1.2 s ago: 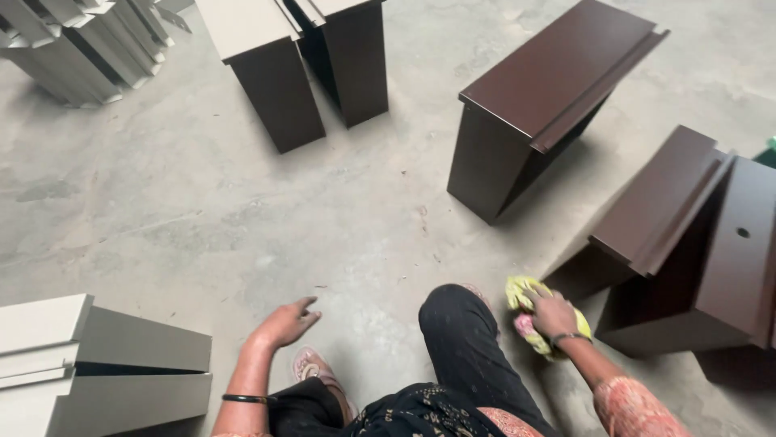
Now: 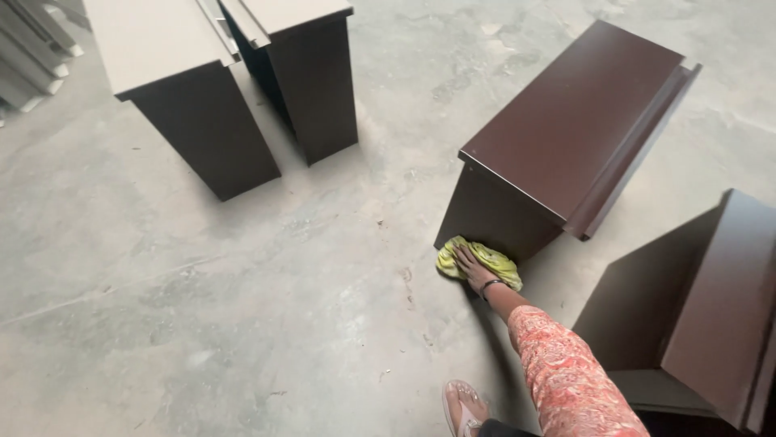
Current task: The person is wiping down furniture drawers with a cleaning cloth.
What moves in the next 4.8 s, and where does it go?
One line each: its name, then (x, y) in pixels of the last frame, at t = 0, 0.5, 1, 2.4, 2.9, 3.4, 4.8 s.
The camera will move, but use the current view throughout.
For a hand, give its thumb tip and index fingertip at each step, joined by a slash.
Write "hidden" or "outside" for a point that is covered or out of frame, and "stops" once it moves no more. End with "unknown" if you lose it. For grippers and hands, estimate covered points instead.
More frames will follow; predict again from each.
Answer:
yellow and pink cleaning cloth: (478, 262) (474, 213) (525, 320) (397, 274) (383, 304) (369, 296) (298, 215)
right hand: (471, 284)/(462, 267) (465, 235)/(460, 215) (496, 337)/(495, 328) (391, 272)/(368, 261) (378, 300)/(349, 290) (366, 290)/(341, 281) (291, 203)/(277, 189)

